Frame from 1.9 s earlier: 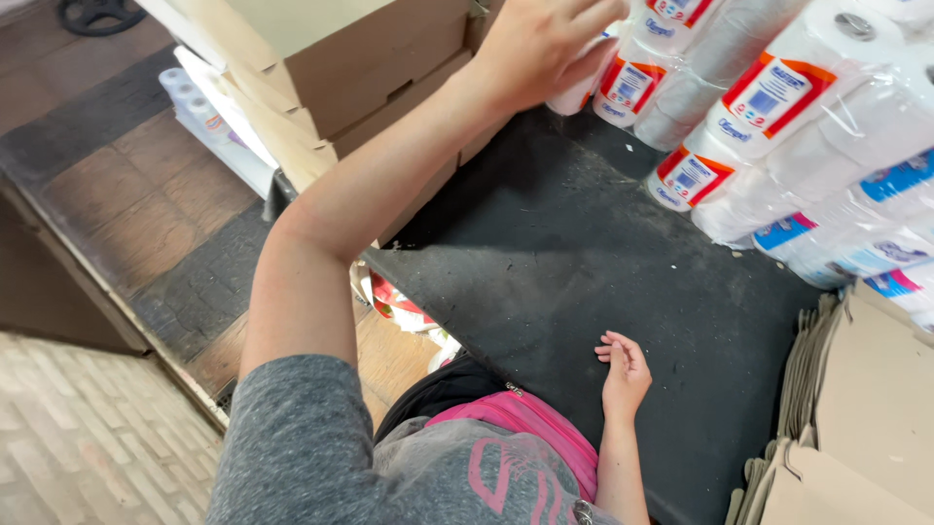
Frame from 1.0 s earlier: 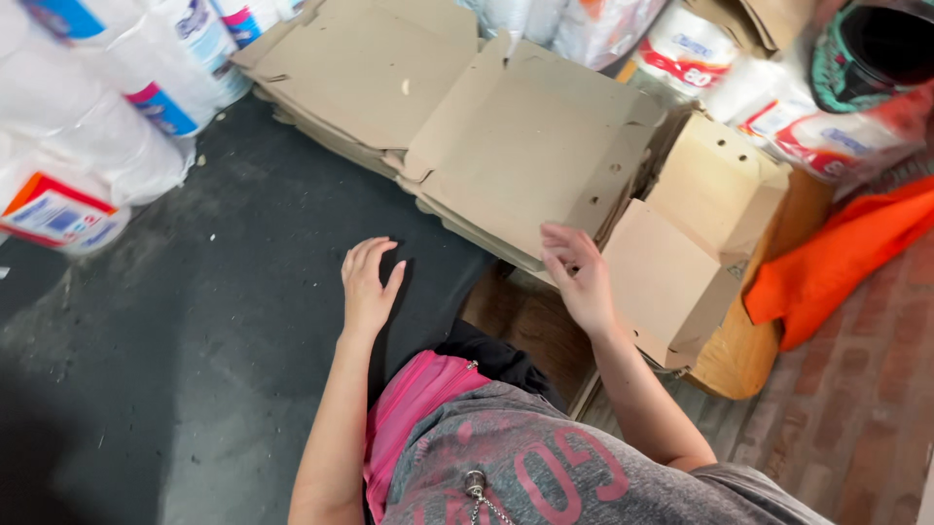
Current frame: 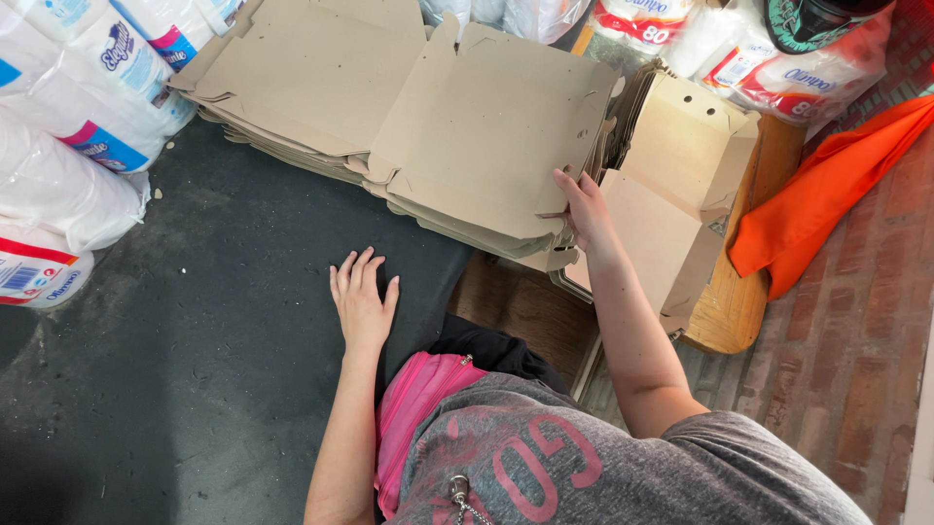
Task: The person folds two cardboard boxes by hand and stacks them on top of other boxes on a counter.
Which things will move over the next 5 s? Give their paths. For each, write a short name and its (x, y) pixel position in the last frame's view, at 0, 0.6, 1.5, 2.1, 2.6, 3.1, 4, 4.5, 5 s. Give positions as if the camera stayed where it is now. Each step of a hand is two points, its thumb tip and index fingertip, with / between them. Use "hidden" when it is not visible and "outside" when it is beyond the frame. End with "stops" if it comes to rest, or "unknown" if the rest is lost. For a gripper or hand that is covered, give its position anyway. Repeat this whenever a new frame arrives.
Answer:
brown cardboard pizza box: (406, 105) (429, 77) (412, 124) (411, 121) (420, 112) (432, 75) (406, 128) (184, 269) (143, 323)
left hand: (396, 279)/(382, 261) (385, 273)/(375, 259) (489, 257)/(484, 231) (517, 243)/(500, 241) (517, 209)/(503, 211) (376, 199)/(342, 163) (164, 223)/(91, 185) outside outside
right hand: (556, 174)/(570, 165) (609, 161)/(620, 130) (540, 219)/(564, 186) (559, 206)/(586, 186) (593, 150)/(548, 145) (582, 104)/(589, 69) unknown

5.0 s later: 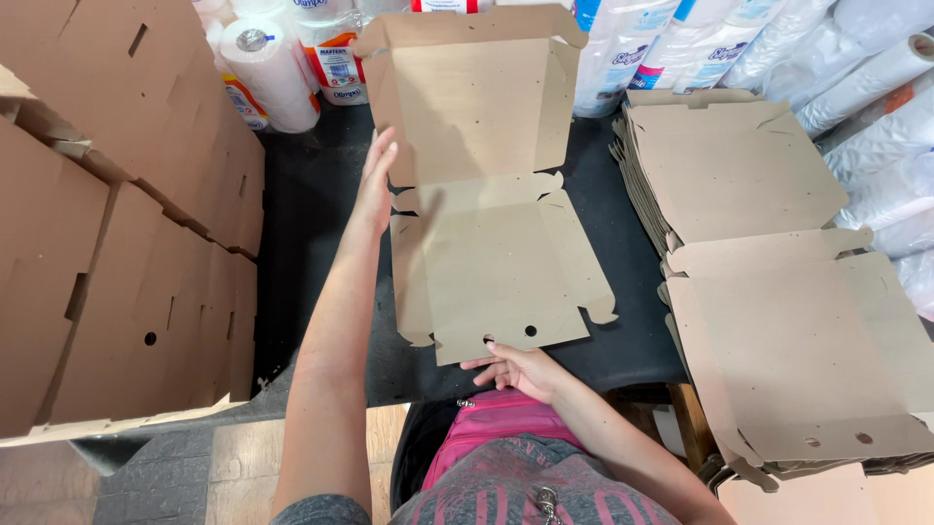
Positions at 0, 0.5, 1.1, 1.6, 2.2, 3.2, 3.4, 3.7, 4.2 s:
left hand: (388, 145)/(391, 126) (502, 347)/(484, 347) (459, 327)/(455, 321) (459, 326)/(455, 317) (448, 334)/(453, 325) (381, 352)/(384, 317) (394, 336)/(392, 317) (402, 327)/(398, 318) (437, 312)/(433, 298)
right hand: (485, 346)/(468, 365) (489, 351)/(482, 340) (589, 325)/(581, 289) (569, 310)/(565, 308) (539, 307)/(539, 310) (445, 322)/(447, 317) (444, 321)/(448, 318) (449, 322)/(449, 319) (457, 320)/(461, 293)

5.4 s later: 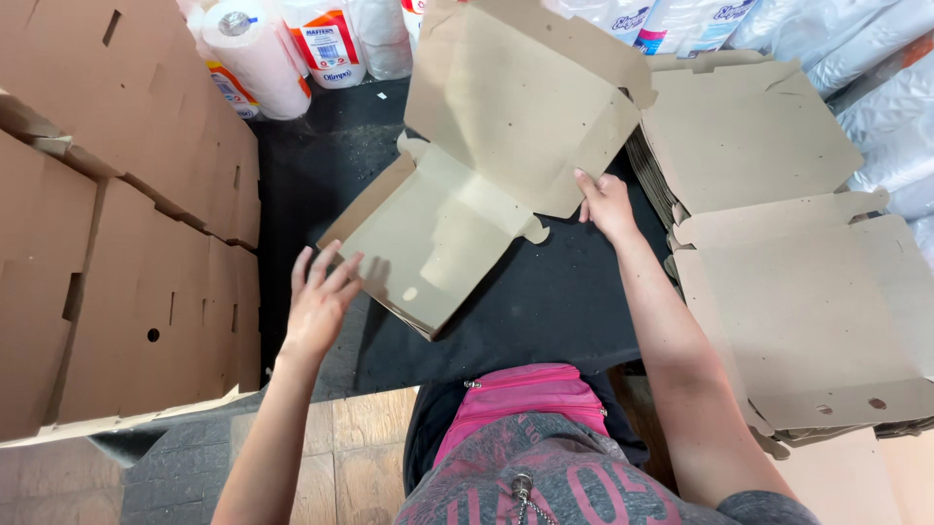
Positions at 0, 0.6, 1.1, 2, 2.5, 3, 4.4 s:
brown cardboard pizza box: (474, 178) (553, 199) (549, 194) (540, 193) (507, 195) (433, 194) (423, 202)
left hand: (365, 292)/(368, 286) (460, 276)/(459, 274) (467, 273)/(456, 268) (463, 275)/(458, 272) (411, 279)/(413, 274) (437, 295)/(441, 289) (483, 262)/(488, 257)
right hand: (579, 169)/(576, 196) (649, 278)/(633, 278) (540, 266)/(530, 278) (513, 258)/(527, 287) (538, 296)/(555, 268) (614, 255)/(620, 225) (613, 250)/(613, 248)

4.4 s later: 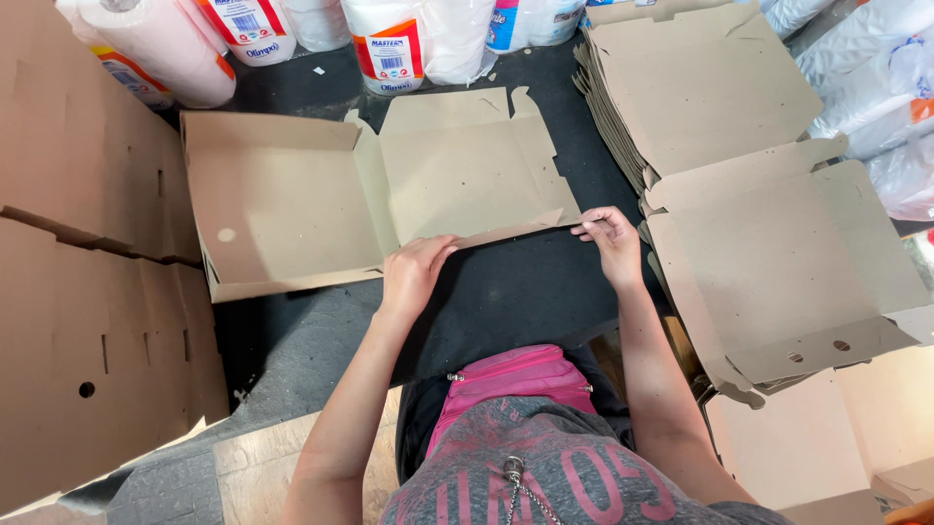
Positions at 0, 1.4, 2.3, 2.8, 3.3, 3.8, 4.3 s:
brown cardboard pizza box: (379, 190) (377, 199) (438, 225) (448, 163) (396, 156) (412, 143) (395, 184)
left hand: (452, 249)/(457, 242) (455, 257)/(457, 256) (473, 102)/(467, 90) (340, 22)/outside (97, 84)/(153, 3) (94, 164)/(190, 57) (234, 281)/(268, 224)
right hand: (584, 220)/(584, 218) (548, 242)/(555, 230) (603, 254)/(624, 197) (594, 267)/(581, 251) (463, 327)/(441, 317) (460, 326)/(438, 308) (502, 277)/(496, 253)

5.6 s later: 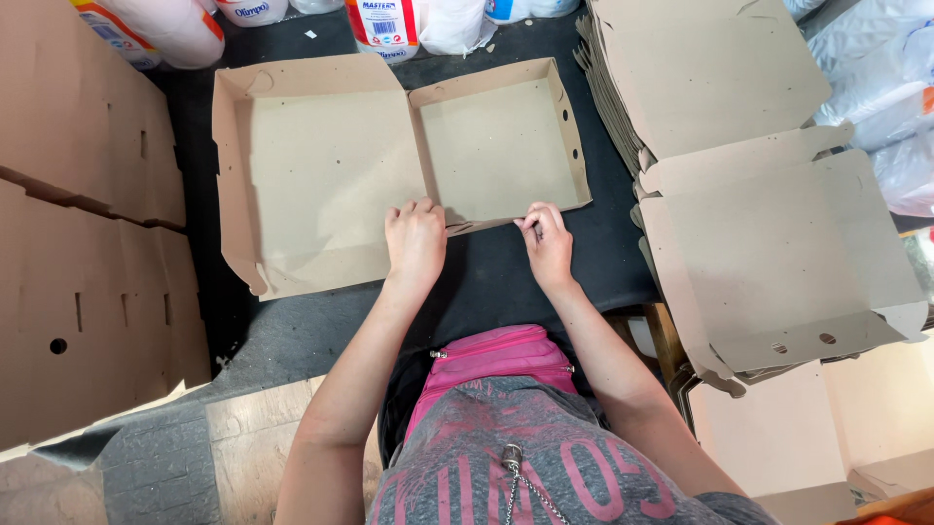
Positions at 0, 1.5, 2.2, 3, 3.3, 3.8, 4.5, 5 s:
brown cardboard pizza box: (409, 168) (459, 161) (458, 161) (460, 158) (454, 161) (471, 143) (482, 166) (475, 167)
left hand: (442, 234)/(437, 225) (317, 279)/(330, 256) (304, 290)/(297, 291) (334, 271)/(303, 264) (314, 241)/(292, 238) (356, 106)/(307, 60) (429, 243)/(393, 183) (402, 231)/(393, 204)
right hand: (517, 218)/(528, 226) (450, 261)/(440, 257) (453, 241)/(444, 237) (455, 246)/(446, 242) (463, 269)/(450, 261) (594, 235)/(615, 207) (587, 216)/(573, 201) (537, 227)/(550, 215)

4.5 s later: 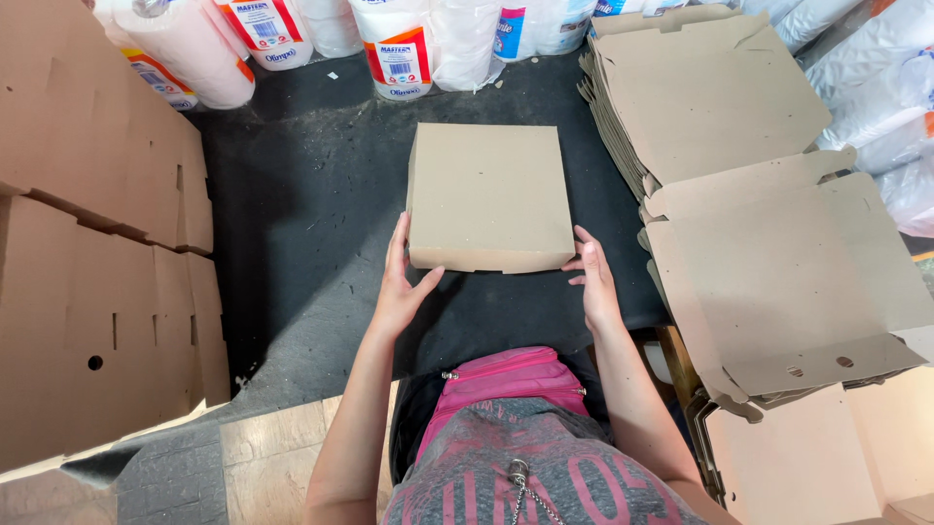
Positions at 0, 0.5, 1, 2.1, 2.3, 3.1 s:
brown cardboard pizza box: (489, 197) (483, 197) (444, 188) outside outside outside
left hand: (439, 270)/(405, 214) (414, 258)/(405, 233) (405, 303)/(404, 262) outside outside outside
right hand: (591, 243)/(579, 229) (544, 254)/(556, 242) (569, 217)/(559, 206) (480, 252)/(471, 237) (476, 251)/(465, 239) (469, 254)/(456, 258)

